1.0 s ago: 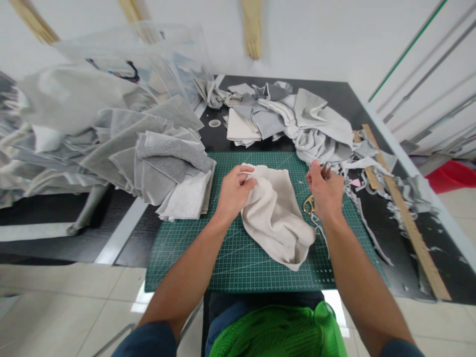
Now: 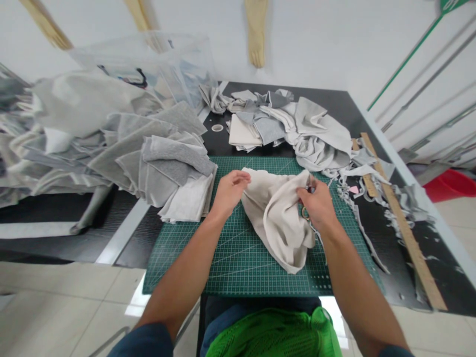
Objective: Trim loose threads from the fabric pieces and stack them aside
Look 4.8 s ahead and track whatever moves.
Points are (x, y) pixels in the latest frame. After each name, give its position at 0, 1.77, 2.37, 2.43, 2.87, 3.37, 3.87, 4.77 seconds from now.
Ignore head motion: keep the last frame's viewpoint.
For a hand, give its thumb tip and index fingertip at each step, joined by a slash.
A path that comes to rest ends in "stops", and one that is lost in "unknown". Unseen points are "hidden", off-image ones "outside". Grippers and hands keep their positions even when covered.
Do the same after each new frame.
cream cloth: (278, 215) (259, 199) (265, 215) (263, 217) (232, 201) (187, 175) (172, 171) (193, 170)
small black thread snips: (312, 185) (286, 193) (282, 195) (280, 198) (247, 187) (220, 178) (197, 171) (265, 164)
left hand: (250, 182)/(250, 178) (243, 179)/(237, 173) (259, 229)/(261, 196) (259, 229)/(262, 201) (222, 191)/(226, 187) (198, 191)/(195, 169) (185, 178)/(181, 159) (248, 157)/(251, 150)
right hand: (297, 189)/(295, 186) (271, 198)/(274, 181) (274, 200)/(279, 192) (271, 200)/(276, 194) (242, 190)/(236, 186) (198, 173)/(195, 167) (193, 163)/(191, 160) (267, 162)/(265, 158)

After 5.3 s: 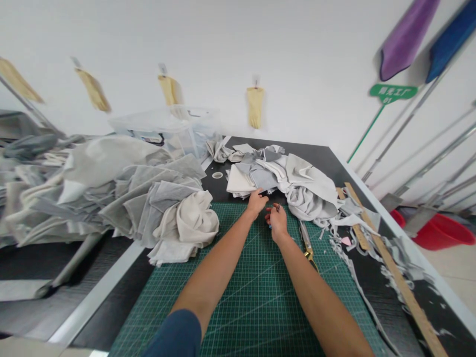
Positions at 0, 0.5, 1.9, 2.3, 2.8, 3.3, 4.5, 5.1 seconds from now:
grey hemmed cloth: (260, 177) (257, 184) (249, 223) (249, 230) (253, 240) stops
small black thread snips: (273, 208) (278, 212) (281, 235) (282, 240) (281, 240) (282, 245) (275, 253) (269, 253)
left hand: (267, 200)/(263, 189) (256, 213)/(259, 203) (264, 253)/(266, 229) (254, 255)/(260, 227) (263, 244)/(265, 241) (261, 244)/(256, 235) (260, 244)/(264, 238) (252, 240)/(257, 237)
right hand: (272, 208)/(273, 205) (276, 211)/(274, 208) (274, 240)/(272, 235) (270, 240)/(274, 245) (272, 240)/(270, 228) (268, 241)/(268, 234) (264, 252)/(261, 239) (260, 254)/(259, 243)

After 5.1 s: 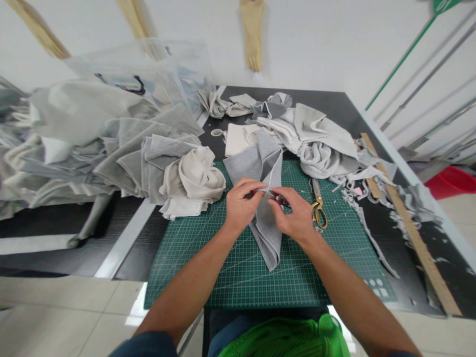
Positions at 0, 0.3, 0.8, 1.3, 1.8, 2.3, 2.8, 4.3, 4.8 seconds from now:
grey hemmed cloth: (262, 192) (262, 192) (263, 193) (263, 193) (263, 193) (263, 192) (263, 192) (256, 223) (254, 222)
left hand: (261, 190)/(267, 186) (261, 191)/(268, 187) (263, 191)/(269, 188) (264, 191)/(269, 188) (265, 191)/(269, 189) (266, 192)/(270, 189) (265, 192)/(270, 189) (272, 202)/(269, 212) (261, 189)/(256, 186)
right hand: (271, 202)/(270, 191) (271, 201)/(269, 192) (273, 199)/(269, 192) (273, 199)/(269, 193) (273, 199)/(269, 194) (277, 197)/(273, 192) (274, 199)/(271, 194) (282, 196)/(280, 189) (276, 211)/(270, 206)

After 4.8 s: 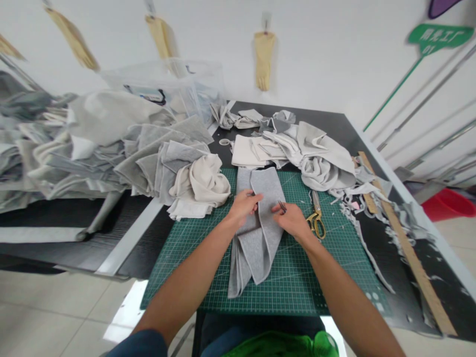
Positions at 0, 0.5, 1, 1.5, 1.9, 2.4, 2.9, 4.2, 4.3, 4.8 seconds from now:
small black thread snips: (281, 207) (291, 199) (292, 198) (292, 202) (295, 200) (293, 203) (282, 198) (283, 204) stops
left hand: (264, 196)/(259, 193) (276, 220)/(281, 189) (283, 224)/(281, 189) (280, 201)/(275, 194) (269, 195)/(272, 195) (276, 198)/(274, 199) (270, 195)/(271, 194) (271, 200)/(276, 197) stops
right hand: (277, 219)/(272, 213) (278, 197)/(284, 187) (282, 199)/(286, 190) (279, 200)/(281, 189) (283, 202)/(285, 192) (283, 202)/(282, 195) (279, 203)/(278, 184) (278, 204)/(273, 196) stops

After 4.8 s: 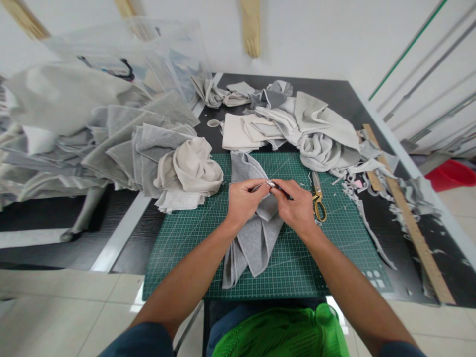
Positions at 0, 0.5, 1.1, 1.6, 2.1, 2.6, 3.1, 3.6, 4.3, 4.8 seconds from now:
small black thread snips: (281, 190) (289, 187) (282, 192) (282, 192) (298, 186) (289, 188) (288, 187) (289, 185) (283, 190) (283, 191)
left hand: (268, 185)/(272, 184) (270, 185)/(271, 183) (265, 189)/(272, 185) (267, 188)/(273, 185) (270, 185)/(268, 176) (272, 200)/(271, 178) (271, 186)/(273, 187) (271, 185)/(272, 183) (268, 187)/(273, 188) (270, 188)/(273, 187)
right hand: (274, 190)/(268, 182) (280, 186)/(277, 177) (276, 193)/(270, 185) (277, 191)/(270, 187) (284, 183)/(287, 178) (276, 187)/(281, 185) (276, 188)/(280, 185) (281, 186)/(277, 176) (272, 192)/(270, 183) (271, 192)/(270, 184)

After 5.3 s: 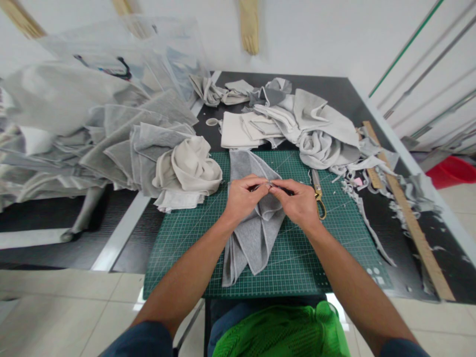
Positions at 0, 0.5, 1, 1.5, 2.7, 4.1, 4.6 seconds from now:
small black thread snips: (283, 189) (284, 189) (282, 189) (288, 187) (300, 176) (280, 190) (285, 188)
left hand: (270, 186)/(272, 188) (267, 186)/(271, 186) (266, 187)/(271, 187) (265, 178)/(266, 173) (264, 183)/(259, 196) (271, 195)/(268, 164) (269, 183)/(268, 181)
right hand: (270, 189)/(269, 185) (273, 189)/(270, 182) (274, 190)/(270, 185) (274, 187)/(277, 177) (291, 175)/(295, 167) (269, 192)/(270, 181) (275, 188)/(275, 185)

